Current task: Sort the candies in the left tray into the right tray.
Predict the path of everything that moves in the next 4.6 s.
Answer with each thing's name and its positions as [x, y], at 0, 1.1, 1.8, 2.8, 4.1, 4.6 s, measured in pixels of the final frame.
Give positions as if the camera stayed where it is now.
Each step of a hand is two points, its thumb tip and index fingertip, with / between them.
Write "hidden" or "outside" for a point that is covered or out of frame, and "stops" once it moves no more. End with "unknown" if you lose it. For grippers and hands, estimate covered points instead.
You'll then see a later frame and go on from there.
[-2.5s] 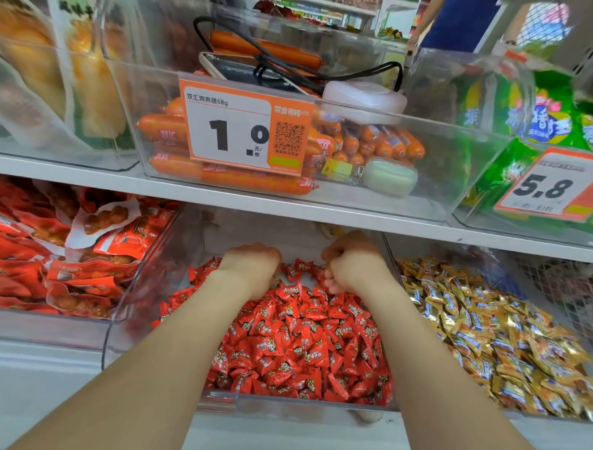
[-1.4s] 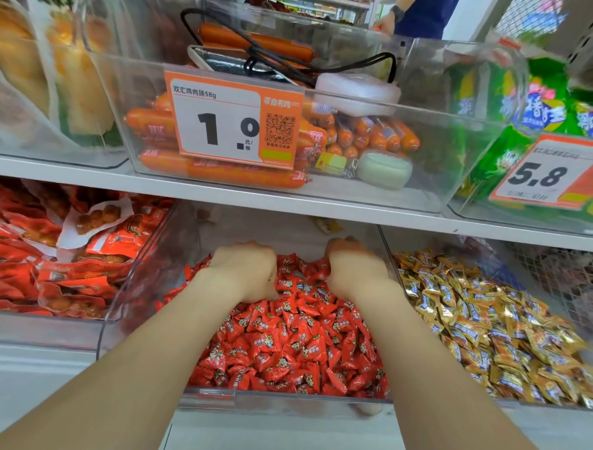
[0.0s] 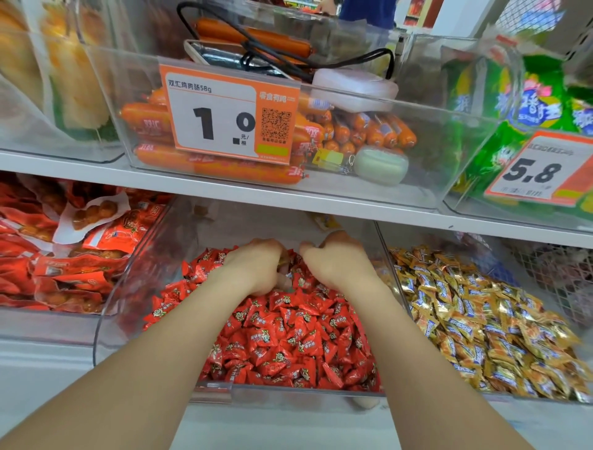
small bunch of gold-wrapped candies: hidden hidden hidden hidden [346, 312] [339, 291]
left hand: [291, 285]/[279, 275] [286, 289]/[277, 275] [295, 254]/[279, 283] [510, 325]/[483, 276] [354, 339]/[339, 302] [358, 310]/[346, 305]
right hand: [305, 243]/[320, 252] [319, 281]/[321, 273] [325, 268]/[319, 280] [551, 289]/[529, 281] [404, 261]/[384, 259] [383, 279]/[361, 277]

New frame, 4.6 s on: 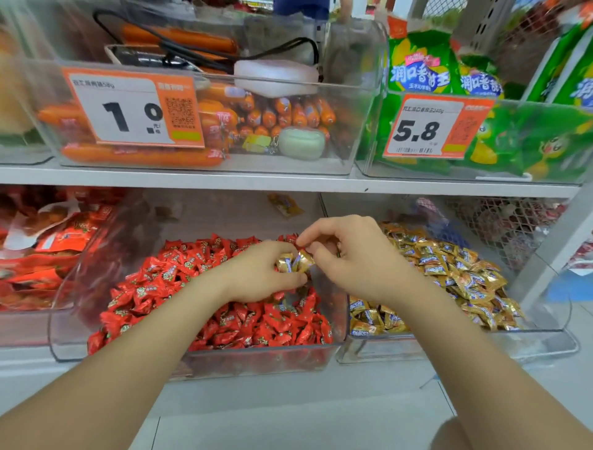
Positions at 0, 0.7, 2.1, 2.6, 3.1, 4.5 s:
small bunch of gold-wrapped candies: [288, 264] [220, 238] [198, 249] [204, 269] [210, 291] hidden
small bunch of gold-wrapped candies: hidden [273, 254] hidden [263, 279] [256, 280] [313, 249]
left hand: [305, 279]/[296, 276] [234, 244]/[251, 252] [203, 241]/[217, 240] [243, 285]/[210, 315] [235, 303]/[219, 316] [273, 302]/[273, 293]
right hand: [317, 246]/[298, 246] [254, 257]/[271, 255] [224, 276]/[241, 288] [245, 278]/[241, 293] [266, 283]/[249, 268] [294, 238]/[287, 243]

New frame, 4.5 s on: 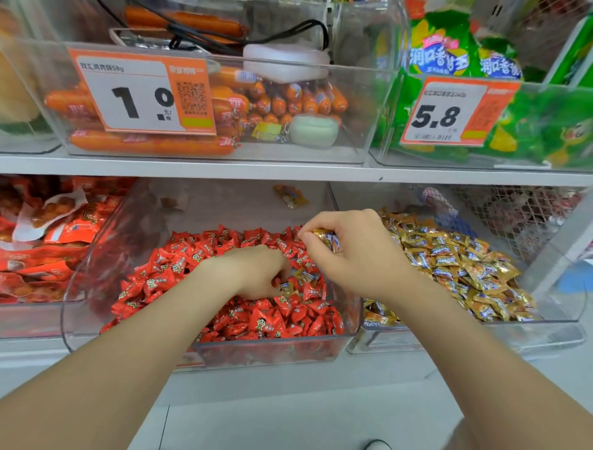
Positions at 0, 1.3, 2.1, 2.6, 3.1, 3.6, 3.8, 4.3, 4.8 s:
small bunch of gold-wrapped candies: [325, 239] hidden [325, 227] [343, 239] [343, 236] [357, 235] [382, 225] [447, 241] hidden
small bunch of gold-wrapped candies: hidden hidden [304, 263] [304, 263] [310, 264] [315, 294] [305, 269] [415, 238] hidden
left hand: [282, 293]/[282, 284] [246, 244]/[254, 250] [294, 261]/[268, 267] [284, 288]/[289, 281] [314, 288]/[296, 295] [313, 311]/[310, 309] [321, 281]/[312, 288] [450, 244]/[433, 245] [429, 244]/[419, 220]
right hand: [306, 229]/[298, 234] [309, 284]/[295, 274] [302, 220]/[293, 227] [319, 230]/[315, 242] [319, 230]/[317, 242] [332, 228]/[333, 245] [360, 218]/[364, 242] [443, 238]/[435, 223] [466, 227]/[449, 225]

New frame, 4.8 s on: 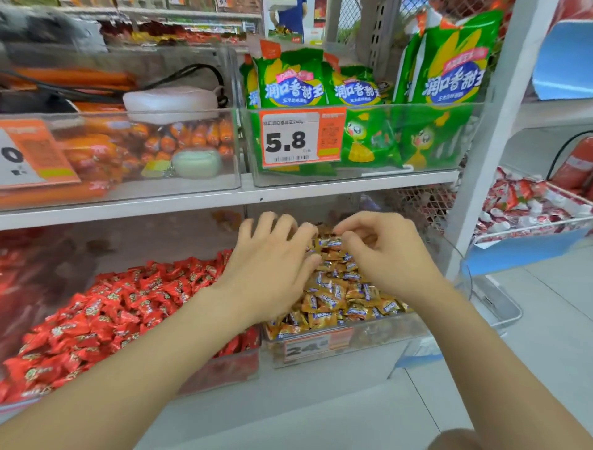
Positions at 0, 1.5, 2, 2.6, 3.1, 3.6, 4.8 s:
left hand: [315, 252]/[311, 231] [180, 363]/[186, 338] [186, 328]/[191, 321] [194, 325]/[182, 316] [162, 297]/[142, 296] [173, 289]/[145, 307] [208, 298]/[181, 327]
right hand: [350, 232]/[336, 232] [230, 343]/[217, 327] [217, 262]/[194, 270] [203, 356]/[206, 316] [206, 305]/[193, 305] [223, 330]/[205, 333] [240, 251]/[218, 261]

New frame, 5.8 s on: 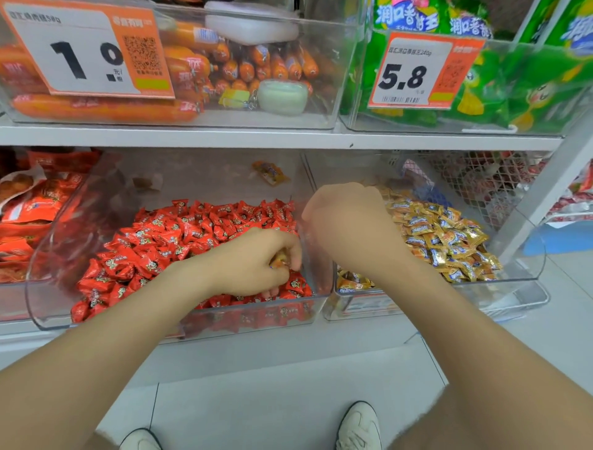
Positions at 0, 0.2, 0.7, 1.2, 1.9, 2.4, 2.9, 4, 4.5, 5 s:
gold and orange wrapped candies: [279, 261] [290, 282] [292, 282] [262, 247] [255, 229] [300, 210] hidden hidden hidden hidden
gold-wrapped candy: hidden hidden hidden [282, 264] [295, 242] [383, 200] hidden hidden hidden hidden
left hand: [287, 270]/[294, 272] [304, 297]/[303, 306] [302, 300]/[300, 294] [284, 258]/[272, 266] [294, 228]/[277, 250] [340, 213]/[328, 223] [417, 233]/[409, 207] [184, 315]/[177, 243] [217, 256]/[219, 214] [146, 306]/[149, 255]
right hand: [327, 210]/[306, 222] [327, 210]/[304, 222] [329, 212]/[307, 223] [333, 198]/[314, 205] [289, 256]/[291, 225] [377, 205]/[378, 211] [439, 206]/[426, 204] [247, 252]/[235, 240] [241, 269]/[239, 241] [208, 309]/[201, 250]

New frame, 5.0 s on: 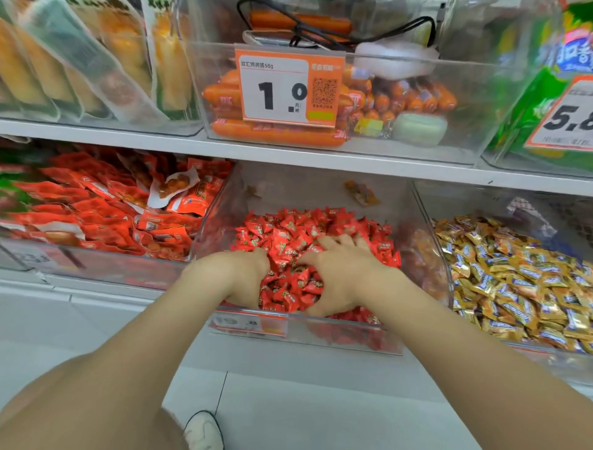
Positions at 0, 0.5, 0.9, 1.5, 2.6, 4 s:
handful of red-wrapped candies: [287, 283] [303, 254] [305, 251] hidden hidden hidden
gold-wrapped candy: hidden hidden hidden [318, 238] [326, 267] hidden
left hand: [253, 301]/[257, 255] [287, 310]/[301, 256] [283, 273]/[270, 268] [304, 291]/[308, 256] [301, 280]/[299, 268] [269, 296]/[255, 285]
right hand: [305, 317]/[300, 259] [313, 297]/[307, 251] [334, 297]/[325, 263] [330, 274]/[302, 247] [321, 274]/[310, 259] [355, 218]/[370, 239]

